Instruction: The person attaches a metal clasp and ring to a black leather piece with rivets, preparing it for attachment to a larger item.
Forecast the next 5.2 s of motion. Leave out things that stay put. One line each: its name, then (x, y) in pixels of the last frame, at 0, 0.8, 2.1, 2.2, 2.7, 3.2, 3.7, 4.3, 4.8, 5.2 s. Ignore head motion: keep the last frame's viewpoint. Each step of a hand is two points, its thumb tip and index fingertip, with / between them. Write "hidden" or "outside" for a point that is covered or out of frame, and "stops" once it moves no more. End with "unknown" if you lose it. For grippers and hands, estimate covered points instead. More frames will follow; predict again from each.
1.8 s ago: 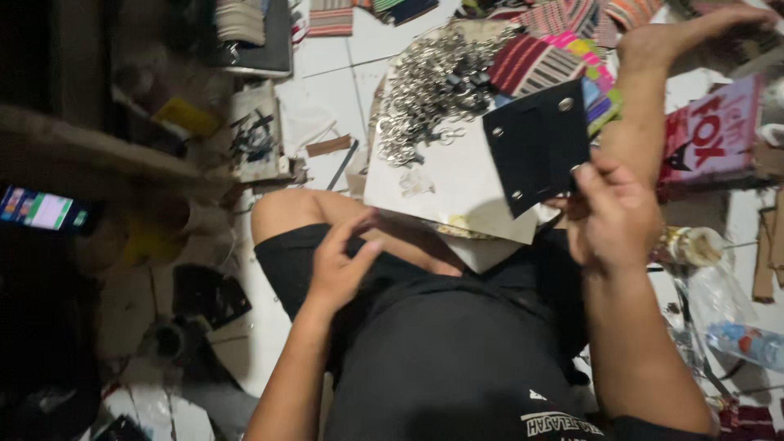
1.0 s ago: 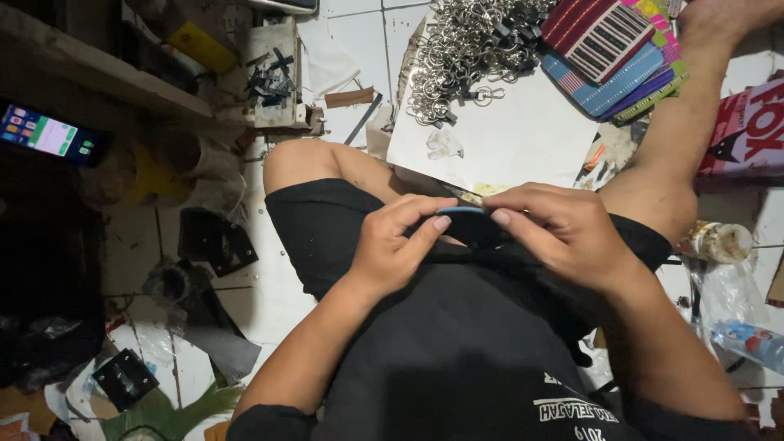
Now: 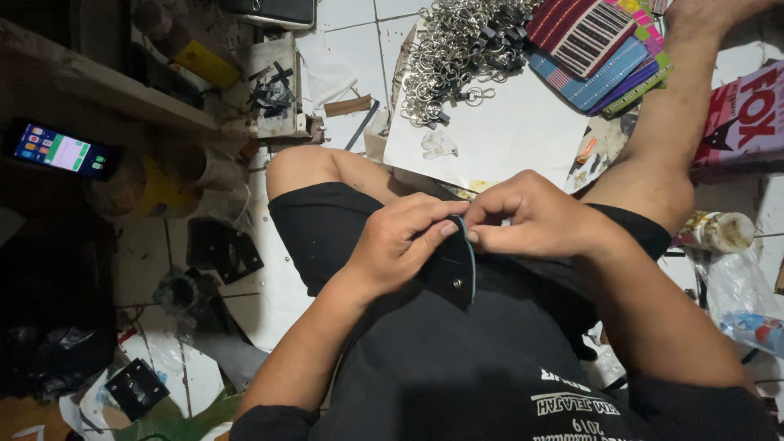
black riveted leather piece with blue woven face: (451, 263) (462, 200) (458, 250) (454, 247) (411, 238) (421, 233) (459, 256) (465, 260) stops
metal clasp with ring and black tab: (479, 94) (479, 94) (479, 94) (479, 94) (470, 96) (495, 109) (483, 169) (456, 190) stops
left hand: (454, 229)/(469, 209) (454, 217)/(456, 212) (451, 224)/(454, 220) (443, 220)/(444, 214) (389, 220)/(394, 209) (396, 215)/(405, 201) (433, 238)/(445, 222) (437, 248)/(449, 231) stops
right hand: (472, 240)/(472, 248) (465, 218)/(468, 224) (468, 216)/(460, 216) (459, 211)/(448, 209) (475, 109)/(478, 100) (503, 116)/(511, 115) (492, 174)/(486, 160) (462, 206)/(455, 195) (460, 206)/(453, 200) (464, 207)/(454, 202)

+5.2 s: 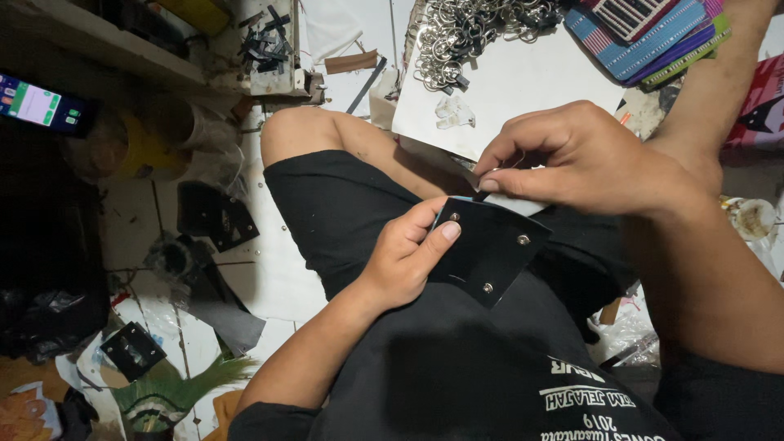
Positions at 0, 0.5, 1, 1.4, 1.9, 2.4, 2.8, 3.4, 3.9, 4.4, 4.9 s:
metal clasp with ring and black tab: (486, 179) (485, 175) (484, 199) (490, 183) (495, 173) (491, 173) (487, 171) stops
left hand: (454, 233)/(466, 214) (458, 235)/(465, 195) (460, 239)/(459, 200) (461, 235)/(463, 210) (462, 225)/(466, 198) (462, 223)/(466, 211) (463, 224)/(465, 211) (449, 218)/(445, 221) (450, 218)/(449, 221) (451, 215)/(451, 217) (453, 214)/(453, 214)
right hand: (489, 192)/(478, 185) (491, 192)/(474, 177) (488, 213)/(467, 201) (493, 203)/(473, 180) (495, 197)/(480, 171) (490, 200)/(472, 168) (485, 199)/(465, 170) (477, 198)/(463, 168) (477, 201)/(462, 174) (483, 196)/(462, 165) (482, 199)/(462, 174)

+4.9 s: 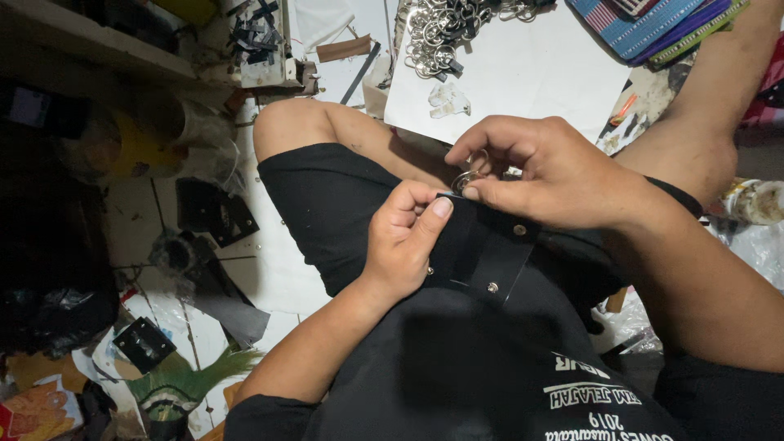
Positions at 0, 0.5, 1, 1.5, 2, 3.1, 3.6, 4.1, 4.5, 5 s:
black riveted leather piece with blue woven face: (483, 246) (485, 251) (486, 252) (478, 246) (478, 247) (481, 255) (477, 219) (464, 208) (448, 220) (514, 255)
metal clasp with ring and black tab: (470, 174) (475, 177) (476, 177) (464, 170) (463, 171) (467, 182) (446, 167) (427, 171) (440, 189) (436, 214)
left hand: (445, 211)/(446, 210) (458, 226)/(455, 214) (457, 223)/(449, 227) (448, 215)/(449, 214) (449, 216)/(444, 221) (456, 223)/(452, 220) (443, 215)/(437, 209) (427, 222)/(421, 205) (438, 235)/(432, 223) (481, 256)/(463, 170)
right hand: (474, 196)/(453, 170) (476, 204)/(459, 170) (479, 203)/(458, 167) (474, 189)/(453, 149) (471, 191)/(451, 149) (477, 222)/(459, 151) (479, 213)/(473, 108) (488, 221)/(487, 191) (474, 221)/(469, 199) (481, 230)/(481, 153)

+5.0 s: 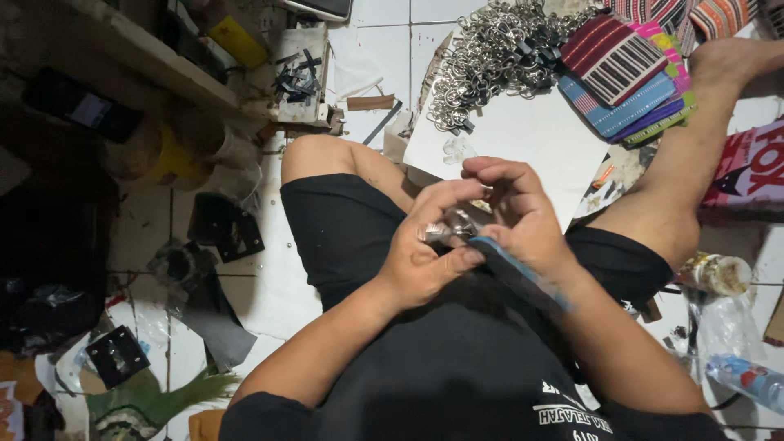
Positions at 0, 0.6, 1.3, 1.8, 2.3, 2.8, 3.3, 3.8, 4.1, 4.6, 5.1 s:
black riveted leather piece with blue woven face: (512, 267) (467, 249) (470, 207) (462, 243) (457, 249) (466, 262) (467, 262) (454, 229) (454, 228) (455, 235) (456, 237)
metal clasp with ring and black tab: (448, 228) (464, 189) (507, 163) (458, 179) (453, 182) (466, 194) (471, 194) (445, 164) (445, 165) (439, 171) (440, 172)
left hand: (485, 262)/(474, 193) (465, 238)/(460, 223) (476, 229)/(432, 170) (469, 233)/(460, 197) (461, 226)/(456, 204) (472, 236)/(470, 221) (474, 235)/(470, 219) (450, 207)/(445, 183) (450, 207)/(440, 181) (452, 209)/(447, 190) (451, 209)/(448, 192)
right hand: (486, 244)/(488, 184) (490, 233)/(491, 221) (500, 208)/(502, 197) (476, 242)/(488, 226) (467, 238)/(478, 235) (476, 202)/(477, 208) (478, 201)/(480, 213) (481, 219)/(487, 200) (463, 241)/(469, 240) (469, 241)/(473, 250) (468, 243)/(472, 252)

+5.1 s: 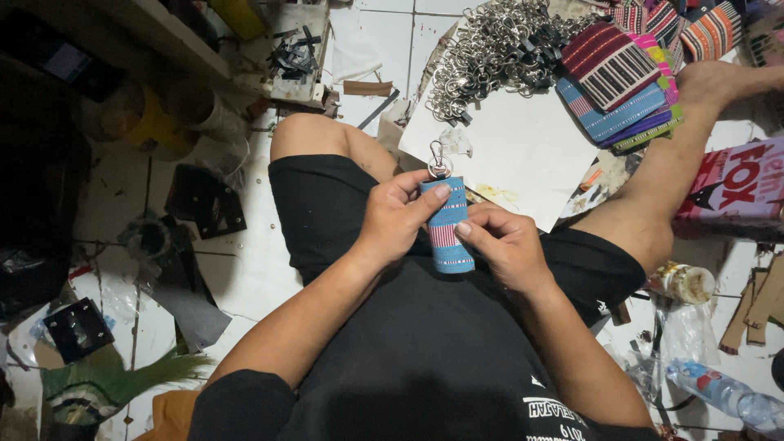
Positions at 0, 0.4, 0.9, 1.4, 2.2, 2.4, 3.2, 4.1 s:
black riveted leather piece with blue woven face: (448, 227) (448, 227) (464, 220) (487, 252) (478, 252) (455, 242) (474, 243) (459, 188)
metal clasp with ring and black tab: (439, 160) (439, 161) (458, 188) (479, 231) (477, 222) (473, 199) (478, 193) (442, 119)
left hand: (447, 198)/(445, 181) (449, 198)/(446, 180) (461, 228)/(457, 211) (474, 254)/(467, 251) (470, 255)/(460, 251) (464, 240)/(455, 230) (473, 229)/(469, 221) (417, 165)/(470, 179)
right hand: (460, 234)/(464, 242) (459, 234)/(463, 243) (474, 224)/(473, 221) (480, 258)/(484, 248) (481, 255)/(490, 245) (477, 236)/(485, 234) (479, 226)/(485, 223) (486, 227)/(498, 202)

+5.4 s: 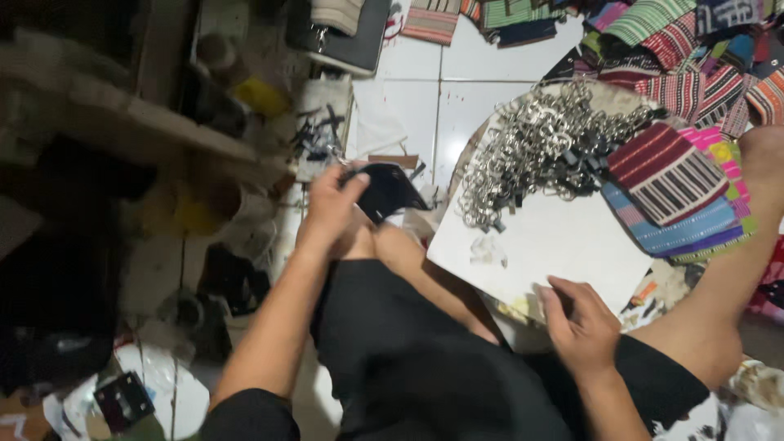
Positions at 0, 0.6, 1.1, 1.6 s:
black riveted leather piece with blue woven face: (387, 192) outside outside (312, 121)
stack of woven key holders: (336, 15) (336, 15) outside (307, 129)
left hand: (365, 183)/(367, 172) (324, 25)/(332, 4) (376, 17)/outside (334, 144)/(301, 136)
right hand: (544, 297)/(550, 287) (564, 297)/(565, 294) unknown

